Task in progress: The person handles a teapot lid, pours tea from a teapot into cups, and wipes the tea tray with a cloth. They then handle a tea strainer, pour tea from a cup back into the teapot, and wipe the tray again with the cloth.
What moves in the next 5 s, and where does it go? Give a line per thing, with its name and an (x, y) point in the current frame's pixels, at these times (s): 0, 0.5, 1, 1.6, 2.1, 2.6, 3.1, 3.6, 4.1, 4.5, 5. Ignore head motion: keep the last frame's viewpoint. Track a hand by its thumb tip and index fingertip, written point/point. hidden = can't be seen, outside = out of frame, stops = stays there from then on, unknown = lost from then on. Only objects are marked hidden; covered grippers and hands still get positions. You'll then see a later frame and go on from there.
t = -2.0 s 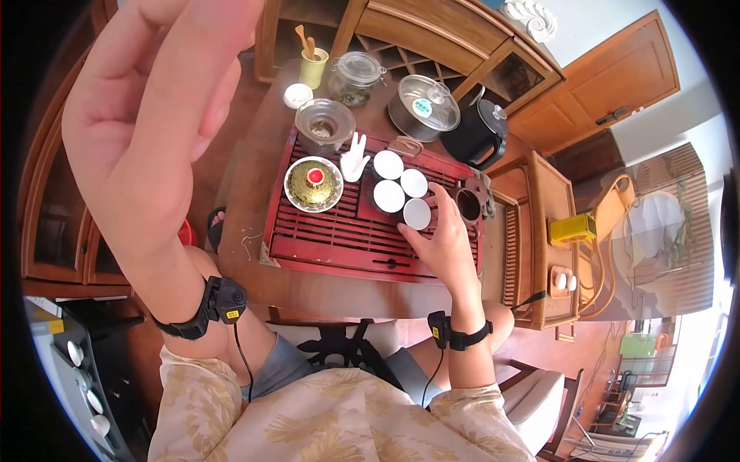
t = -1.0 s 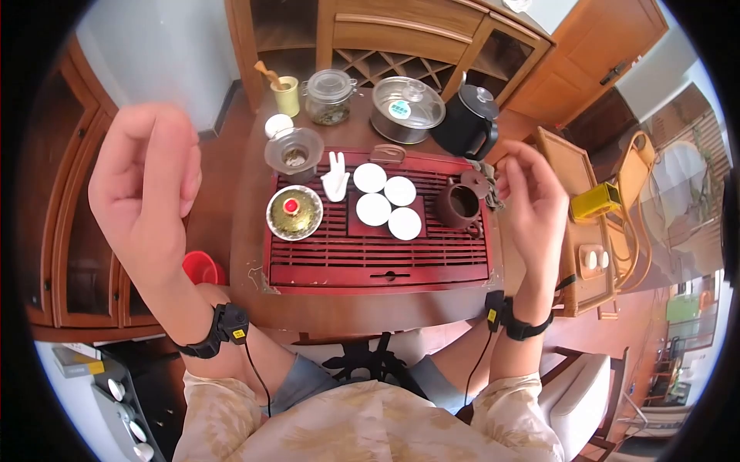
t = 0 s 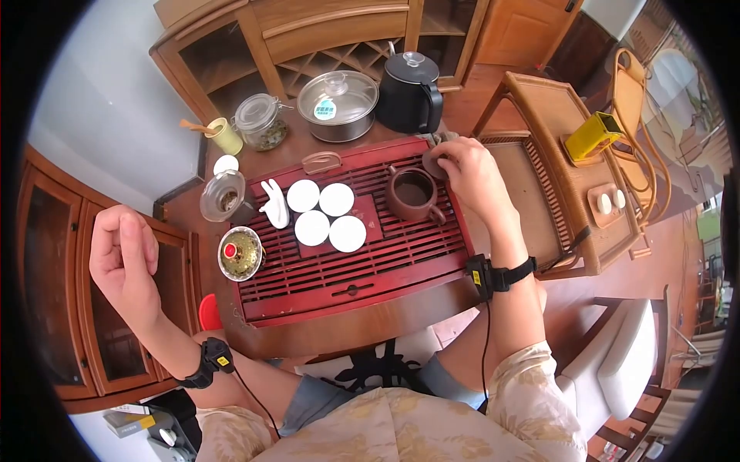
brown clay teapot: (413, 194) (413, 194) (413, 194) (424, 187) (442, 180) (443, 178) (461, 164) (421, 142) (386, 157) (381, 169) (369, 172)
brown clay teapot lid: (435, 163) (412, 182) (408, 188) (427, 179) (445, 172) (446, 170) (464, 158) (428, 130) (389, 146) (378, 162) (366, 170)
left hand: (125, 216)/(138, 222) (115, 220)/(127, 224) (113, 224)/(126, 227) (110, 225)/(123, 227) (109, 228)/(120, 229) (109, 228)/(119, 229) (106, 229)/(116, 229) (104, 231)/(110, 233) (99, 227)/(111, 227) (94, 230)/(109, 224) (102, 237)/(116, 235)
right hand: (445, 161)/(439, 153) (419, 182)/(420, 162) (412, 191)/(415, 167) (457, 189)/(458, 179) (477, 171)/(476, 167) (467, 158)/(451, 163) (472, 145)/(467, 142) (441, 101)/(414, 113) (399, 117)/(383, 118) (386, 133)/(379, 131) (349, 167)/(365, 134)

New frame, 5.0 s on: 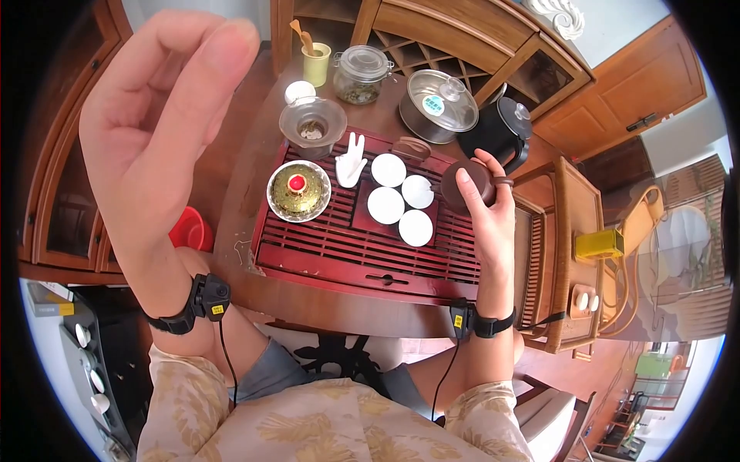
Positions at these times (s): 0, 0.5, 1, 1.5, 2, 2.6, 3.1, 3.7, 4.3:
brown clay teapot: (465, 187) (464, 188) (466, 189) (476, 198) (472, 205) (475, 203) (477, 203) (439, 194) (440, 195)
brown clay teapot lid: (462, 184) (462, 184) (463, 185) (474, 196) (470, 201) (473, 199) (473, 201) (433, 192) (434, 193)
left hand: (189, 65)/(207, 78) (188, 67)/(208, 77) (189, 64)/(209, 75) (186, 63)/(207, 74) (189, 66)/(211, 73) (188, 65)/(211, 75) (201, 59)/(224, 73) (191, 59)/(219, 66) (195, 61)/(224, 70)
right hand: (459, 175)/(475, 154) (456, 177)/(474, 154) (455, 179)/(475, 155) (465, 195)/(479, 164) (464, 201)/(472, 171) (466, 199)/(479, 169) (454, 205)/(477, 168) (427, 191)/(440, 162) (426, 191)/(441, 162)

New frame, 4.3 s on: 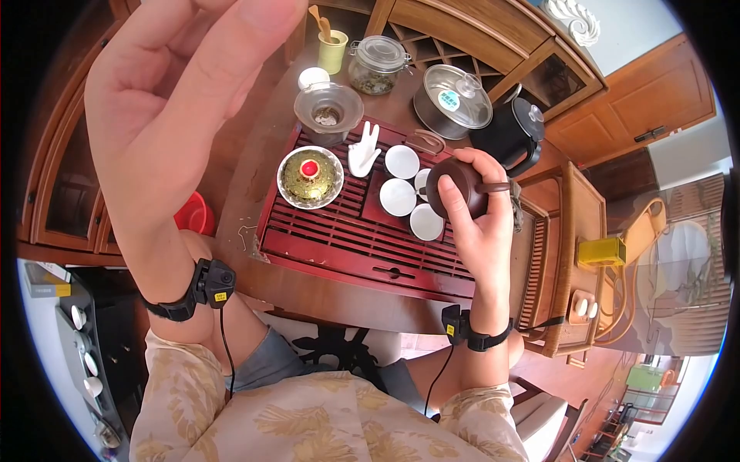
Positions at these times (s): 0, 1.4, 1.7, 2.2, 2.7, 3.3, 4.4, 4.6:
brown clay teapot: (456, 189) (452, 148) (449, 145) (455, 139) (448, 145) (463, 159) (480, 165) (466, 170)
brown clay teapot lid: (449, 187) (446, 146) (443, 143) (449, 137) (442, 144) (454, 159) (475, 164) (458, 170)
left hand: (221, 25)/(250, 38) (190, 13)/(205, 28) (176, 15)/(196, 15) (153, 4)/(172, 10) (147, 9)/(159, 19) (145, 2)/(159, 18) (153, 7)/(167, 19) (151, 11)/(162, 21)
right hand: (441, 185)/(459, 157) (438, 138)/(457, 114) (436, 134)/(454, 109) (441, 129)/(460, 102) (430, 135)/(448, 114) (440, 155)/(464, 132) (473, 153)/(482, 135) (459, 159)/(467, 141)

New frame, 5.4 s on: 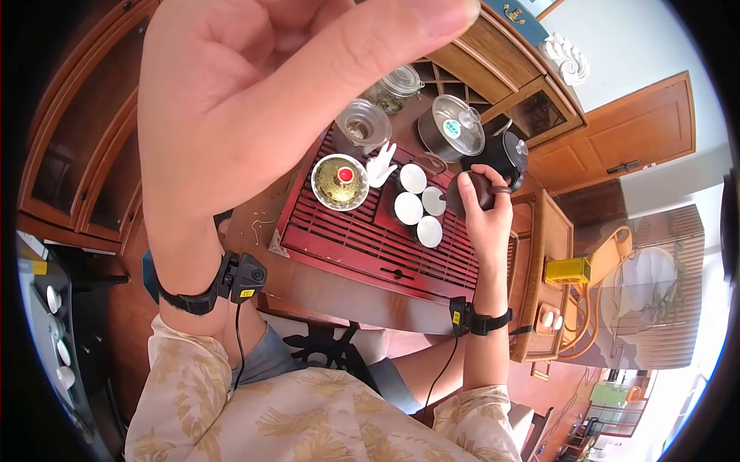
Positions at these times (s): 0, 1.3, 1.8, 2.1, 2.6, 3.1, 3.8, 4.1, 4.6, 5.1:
brown clay teapot: (468, 194) (490, 243) (491, 244) (484, 244) stops
brown clay teapot lid: (464, 192) (491, 238) stops
left hand: (392, 19)/(381, 32) (317, 3)/(336, 27) (344, 9)/(357, 39) (347, 9)/(359, 38) (391, 15)/(392, 45) (512, 265)/(522, 200) (496, 322)/(477, 275) (453, 325)/(494, 299) (474, 370)/(506, 359) (455, 354)/(523, 332)
right hand: (459, 183)/(473, 170) (505, 231)/(503, 222) (516, 239)/(498, 228) (508, 244)/(491, 233) (513, 251)/(506, 252) (574, 243)/(529, 192) (463, 386)/(462, 304) (439, 368)/(420, 334) (465, 403)/(431, 359) (416, 390)/(418, 364)

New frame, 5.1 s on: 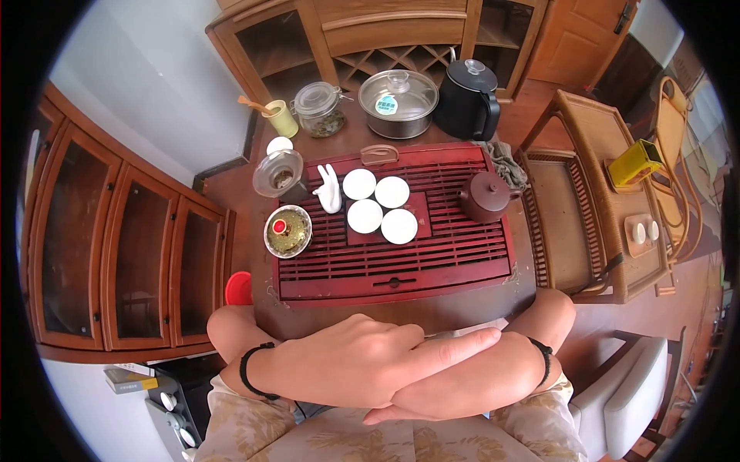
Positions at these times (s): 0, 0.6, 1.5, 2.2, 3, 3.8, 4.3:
small white teacup: (399, 225) (399, 225) (399, 225) (399, 225) (399, 225) (391, 229) (370, 259)
left hand: (413, 371)/(497, 326) (400, 369)/(472, 327) (401, 361)/(470, 326) (390, 367)/(461, 324) (342, 276)/(356, 226) (263, 253)/(263, 199) (267, 258)/(267, 208)
right hand: (379, 413)/(405, 380) (378, 407)/(400, 376) (372, 405)/(399, 379) (367, 400)/(394, 383) (384, 317)/(376, 259) (400, 245)/(400, 200) (390, 273)/(383, 241)

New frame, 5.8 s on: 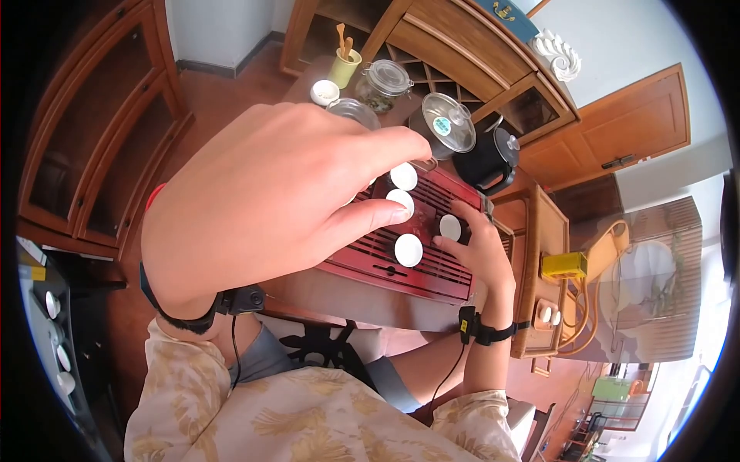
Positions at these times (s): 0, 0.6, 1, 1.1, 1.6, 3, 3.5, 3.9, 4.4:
small white teacup: (400, 203) (396, 200) (388, 203) (386, 203) (375, 207) stops
small white teacup: (404, 176) (404, 176) (404, 176) (404, 176) (406, 180) (424, 181) stops
left hand: (388, 206)/(416, 153) (380, 206)/(408, 148) (383, 210)/(410, 152) (381, 209)/(408, 151) (376, 205)/(407, 151) (384, 213)/(415, 163) (454, 235)/(467, 165) (472, 357)/(508, 309) (465, 351)/(475, 303)
right hand: (441, 239)/(453, 204) (388, 219)/(407, 189) (362, 220)/(377, 191) (361, 220)/(377, 192) (393, 189)/(406, 164) (392, 269)/(411, 239) (468, 270)/(487, 245) (416, 331)/(406, 328) (420, 347)/(428, 344)

